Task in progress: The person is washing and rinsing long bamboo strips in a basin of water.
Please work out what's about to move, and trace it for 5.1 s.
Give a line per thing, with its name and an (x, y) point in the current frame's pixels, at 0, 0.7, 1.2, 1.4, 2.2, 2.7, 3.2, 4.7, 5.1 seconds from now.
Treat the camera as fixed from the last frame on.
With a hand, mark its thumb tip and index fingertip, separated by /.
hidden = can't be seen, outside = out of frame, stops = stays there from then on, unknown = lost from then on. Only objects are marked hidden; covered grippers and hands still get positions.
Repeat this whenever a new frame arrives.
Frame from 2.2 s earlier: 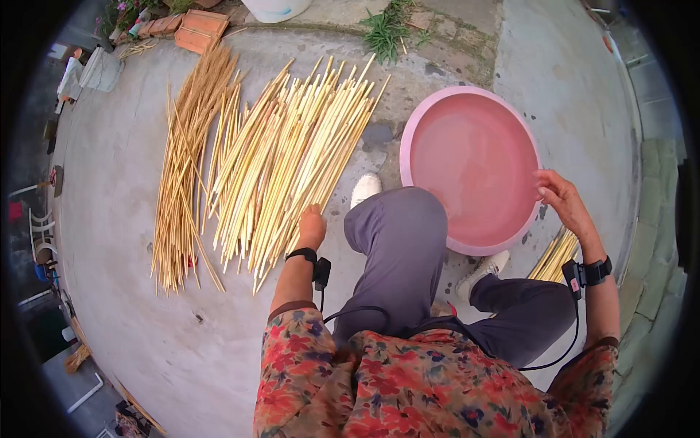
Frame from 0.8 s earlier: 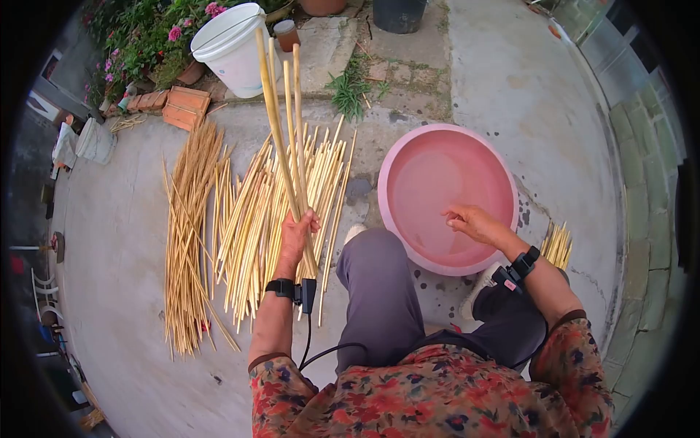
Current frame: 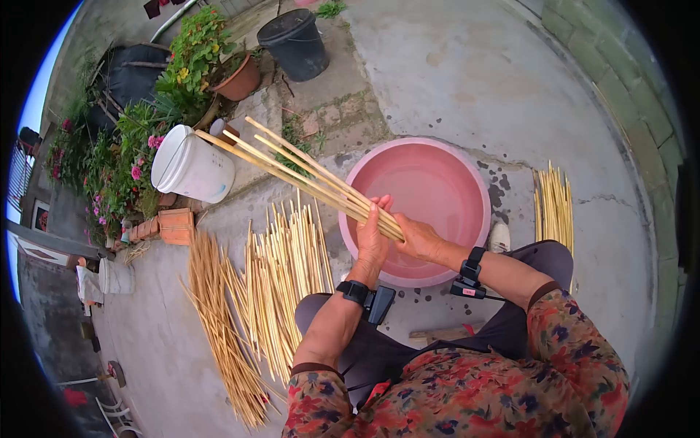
small bunch of long bamboo sticks: (312, 181) (344, 199) (348, 201) (342, 188) (386, 182) (377, 195) (376, 201) (361, 196) (336, 187)
few long bamboo sticks: hidden hidden hidden (336, 185) (259, 225) (323, 207) stops
left hand: (374, 204)/(378, 198) (347, 187)/(349, 188) (342, 194)/(345, 196) (340, 181)/(344, 180) (242, 231)/(246, 233) (276, 241)/(267, 244) (381, 193)/(382, 200) (354, 179)/(365, 186) (319, 162)/(333, 170)
right hand: (398, 243)/(394, 222) (416, 238)/(412, 227) (396, 216)/(394, 212) (384, 217)/(385, 217) (420, 211)/(421, 212) (417, 220)/(417, 218) (408, 229)/(405, 231) (392, 205)/(385, 191) (411, 216)/(410, 210)

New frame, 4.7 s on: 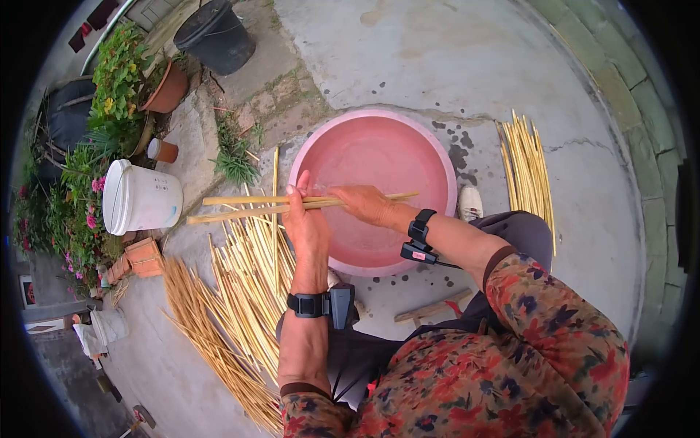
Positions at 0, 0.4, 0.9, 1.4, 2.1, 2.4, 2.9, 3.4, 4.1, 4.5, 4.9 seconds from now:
small bunch of long bamboo sticks: (301, 204) (273, 198) (248, 196) (272, 194) (277, 176) (296, 191) (311, 179) (320, 164) (318, 187) (305, 171) (397, 145)
left hand: (287, 188)/(302, 192) (241, 181)/(260, 186) (228, 179)/(247, 182) (212, 187)/(229, 182) (283, 163)/(298, 165) (251, 174)/(265, 170) (293, 161)/(308, 161) (317, 151)/(328, 151) (263, 161)/(271, 144) (316, 155)/(325, 160) (259, 180)/(265, 181)
right hand: (340, 202)/(327, 189) (366, 204)/(364, 197) (357, 211)/(359, 200) (400, 170)/(391, 163) (379, 211)/(383, 202) (408, 214)/(408, 201) (412, 211)/(414, 208) (393, 205)/(387, 227) (406, 225)/(397, 225) (395, 214)/(398, 206) (472, 138)/(470, 134)

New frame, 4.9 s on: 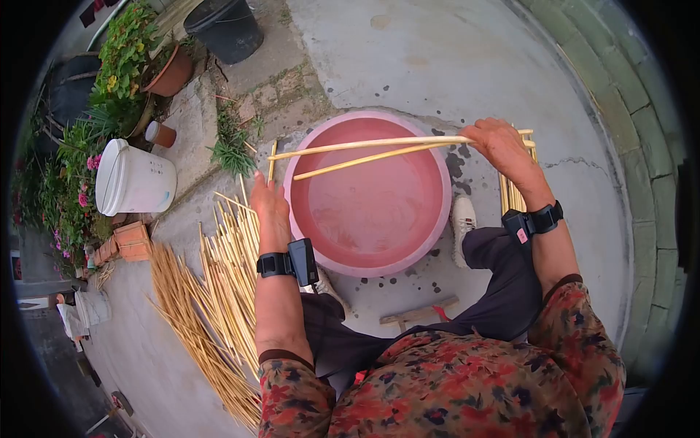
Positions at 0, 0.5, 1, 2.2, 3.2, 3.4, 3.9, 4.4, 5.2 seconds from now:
small bunch of long bamboo sticks: (399, 147) (388, 189) (378, 162) (284, 192) (318, 185) (310, 190) (276, 199) (247, 168) (262, 175)
left hand: (257, 171)/(263, 172) (388, 197)/(390, 188) (393, 184)/(395, 191) (243, 183)/(251, 181) (288, 178)/(305, 172) (284, 179)/(299, 174) (238, 177)/(253, 178) (275, 165)/(281, 157) (263, 163)/(268, 157)
right hand: (473, 147)/(471, 143) (414, 178)/(402, 172) (362, 151)/(351, 141) (380, 148)/(374, 151) (317, 195)/(307, 181) (323, 201)/(316, 181) (359, 209)/(359, 201) (328, 203)/(323, 216) (345, 207)/(339, 216)

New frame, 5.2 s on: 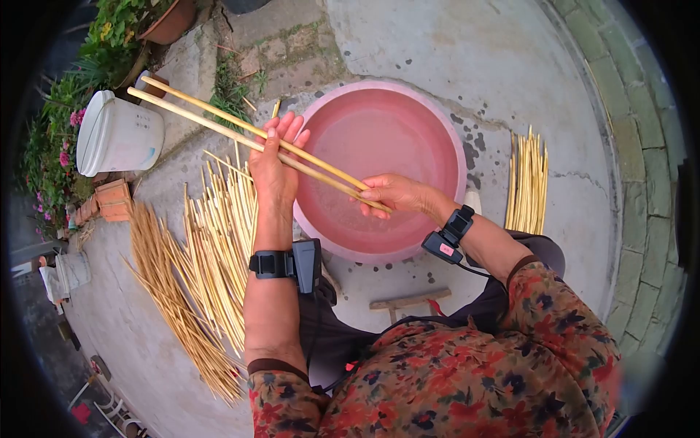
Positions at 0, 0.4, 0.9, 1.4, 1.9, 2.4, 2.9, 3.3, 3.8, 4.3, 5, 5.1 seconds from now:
small bunch of long bamboo sticks: (268, 142) (271, 131) (270, 136) (285, 178) (292, 175) (272, 164) (262, 184) (269, 160) (271, 171) (325, 161) (270, 161) (256, 154)
left hand: (271, 128)/(278, 120) (301, 129)/(309, 122) (262, 133)/(270, 127) (185, 156)/(201, 146) (185, 170)/(209, 145) (240, 144)/(254, 125) (189, 159)/(201, 142) (266, 143)/(278, 140) (275, 159)/(275, 151) (308, 148)/(319, 144) (261, 138)/(274, 136) (268, 137)/(280, 133)
right hand: (363, 192)/(352, 200) (327, 169)/(328, 180) (359, 198)/(358, 188) (397, 207)/(391, 193) (387, 200)/(380, 185) (313, 187)/(313, 164) (352, 195)/(358, 210) (362, 164)/(363, 171) (408, 166)/(404, 169) (313, 188)/(303, 175) (358, 191)/(356, 177) (347, 194)/(344, 180)

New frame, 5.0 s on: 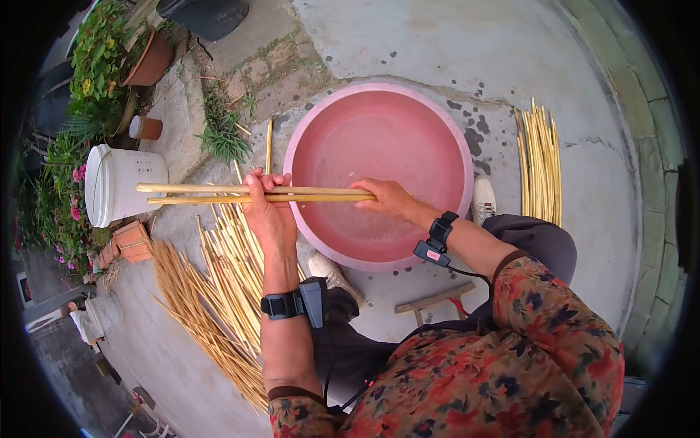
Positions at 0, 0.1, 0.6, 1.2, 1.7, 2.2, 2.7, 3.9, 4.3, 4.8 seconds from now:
small bunch of long bamboo sticks: (262, 194) (246, 191) (249, 174) (240, 194) (260, 182) (310, 180) (379, 182) (271, 186) (267, 177) (297, 176)
left hand: (246, 177)/(259, 171) (253, 174)/(265, 167) (286, 169)/(289, 156) (262, 180)/(265, 173) (299, 173)/(304, 170) (312, 167)/(324, 166) (264, 183)/(276, 183) (294, 170)/(292, 159) (297, 161)/(293, 150) (338, 162)/(332, 146)
right hand: (359, 205)/(355, 190) (346, 212)/(342, 198) (343, 189)/(350, 204) (413, 155)/(412, 154) (335, 179)/(330, 186) (373, 181)/(353, 166) (440, 185)/(411, 172) (421, 148)/(419, 146) (377, 154)/(369, 163) (341, 185)/(335, 166)

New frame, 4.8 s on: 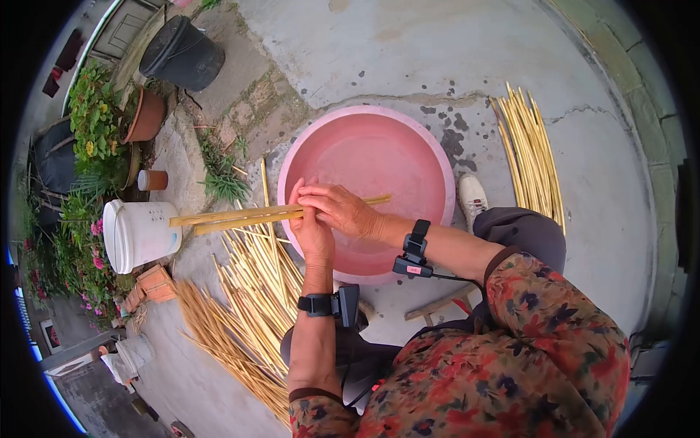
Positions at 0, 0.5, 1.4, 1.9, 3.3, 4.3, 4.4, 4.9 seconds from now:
small bunch of long bamboo sticks: (279, 212) (257, 218) (231, 213) (236, 228) (542, 174) hidden hidden hidden
few long bamboo sticks: (267, 203) (267, 203) (267, 203) (267, 203) (267, 203) (267, 203) (267, 203) (280, 216)
left hand: (312, 195)/(307, 180) (274, 209)/(284, 202) (255, 209)/(268, 207) (249, 220)/(244, 194) (315, 233)/(311, 227) (282, 277)/(284, 272) (286, 268)/(285, 265) (287, 232)/(277, 239)
right hand: (318, 214)/(307, 200) (360, 222)/(355, 212) (354, 230)/(351, 216) (353, 199)/(351, 193) (549, 205)/(550, 201) (382, 238)/(372, 226) (383, 245)/(372, 236) (381, 243)/(371, 235)

